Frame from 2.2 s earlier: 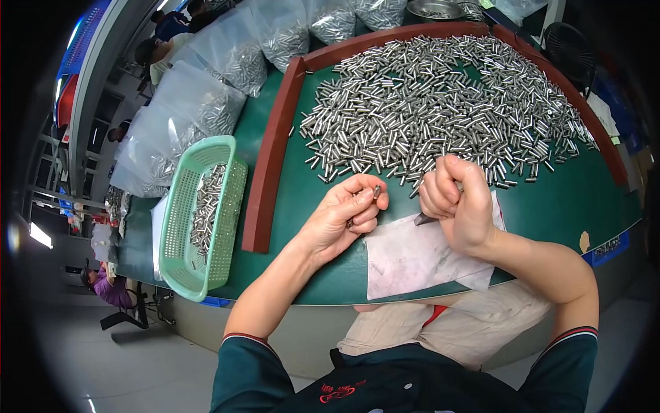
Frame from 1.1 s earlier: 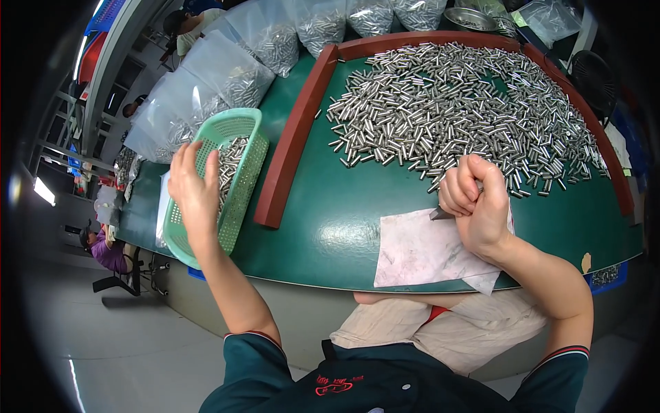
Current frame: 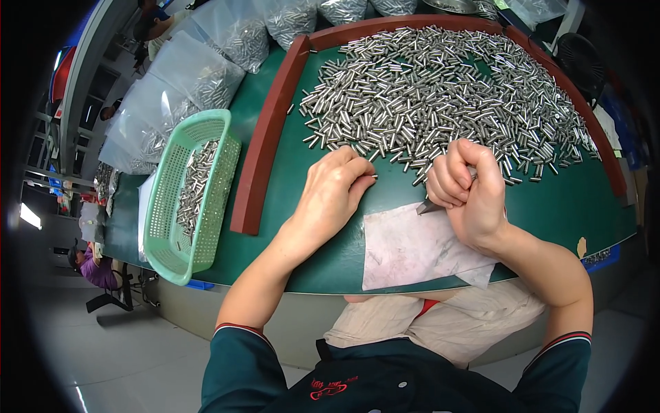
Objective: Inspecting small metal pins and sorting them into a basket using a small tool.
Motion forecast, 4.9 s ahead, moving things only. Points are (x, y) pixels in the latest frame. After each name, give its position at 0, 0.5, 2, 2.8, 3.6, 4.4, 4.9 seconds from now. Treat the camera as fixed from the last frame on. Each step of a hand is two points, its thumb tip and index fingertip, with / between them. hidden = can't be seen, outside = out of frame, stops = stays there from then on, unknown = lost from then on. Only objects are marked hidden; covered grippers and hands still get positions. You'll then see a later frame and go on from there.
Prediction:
small dark metal hand tool: (428, 206) hidden (428, 212) (429, 215) (421, 213) (421, 218) (420, 211)
small silver metal pin: (372, 177) (374, 171) (405, 213) (408, 210) hidden hidden hidden
left hand: (366, 178)/(364, 172) (370, 175)/(369, 175) (397, 217)/(392, 216) (398, 214)/(393, 213) (333, 140)/(338, 163) (362, 169)/(361, 175) (371, 174)/(366, 169)

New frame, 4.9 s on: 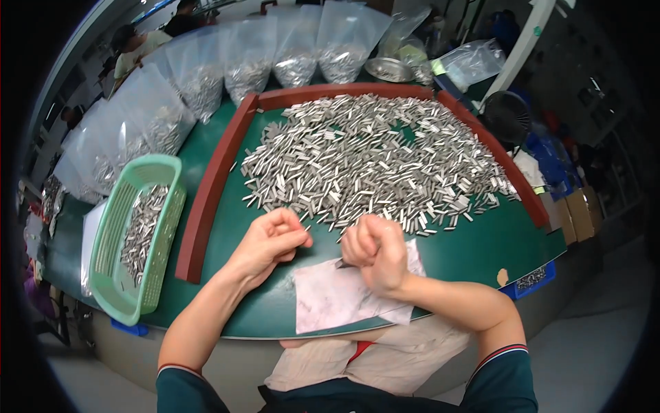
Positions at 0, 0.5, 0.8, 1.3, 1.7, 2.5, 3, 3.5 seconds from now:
small silver metal pin: (306, 230) (314, 227) (311, 227) (332, 272) (331, 274) (329, 275) (330, 267) (294, 230)
left hand: (303, 233)/(298, 228) (309, 230)/(317, 227) (309, 231)/(317, 232) (330, 279)/(321, 271) (330, 280)/(319, 274) (329, 280)/(313, 276) (324, 270)/(313, 268) (287, 215)/(299, 224)

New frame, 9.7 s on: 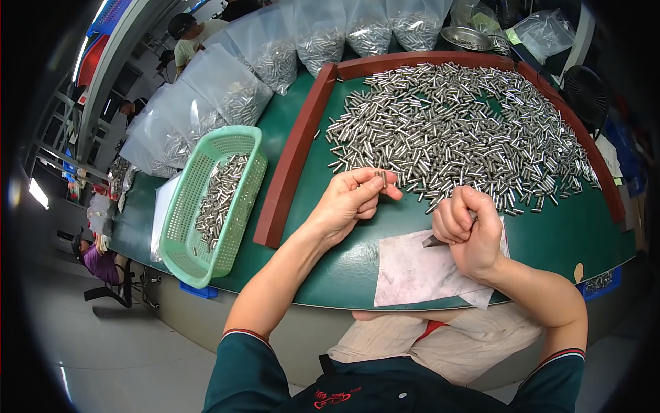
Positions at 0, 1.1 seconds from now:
small silver metal pin: (384, 180) (357, 197)
left hand: (380, 179)/(391, 180) (353, 160)/(353, 190)

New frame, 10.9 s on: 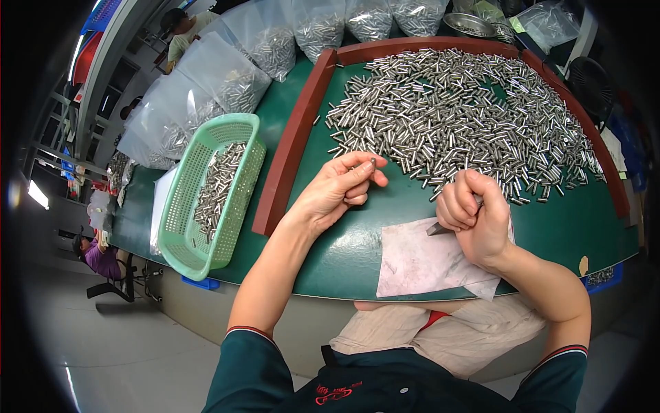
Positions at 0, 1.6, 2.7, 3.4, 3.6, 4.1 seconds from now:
small silver metal pin: (372, 163) (415, 231) (400, 190) hidden hidden hidden
left hand: (369, 164)/(380, 165) (411, 236)/(400, 232) (395, 183)/(409, 189) (183, 141)/(187, 137) (227, 142)/(213, 131) (335, 157)/(331, 154)

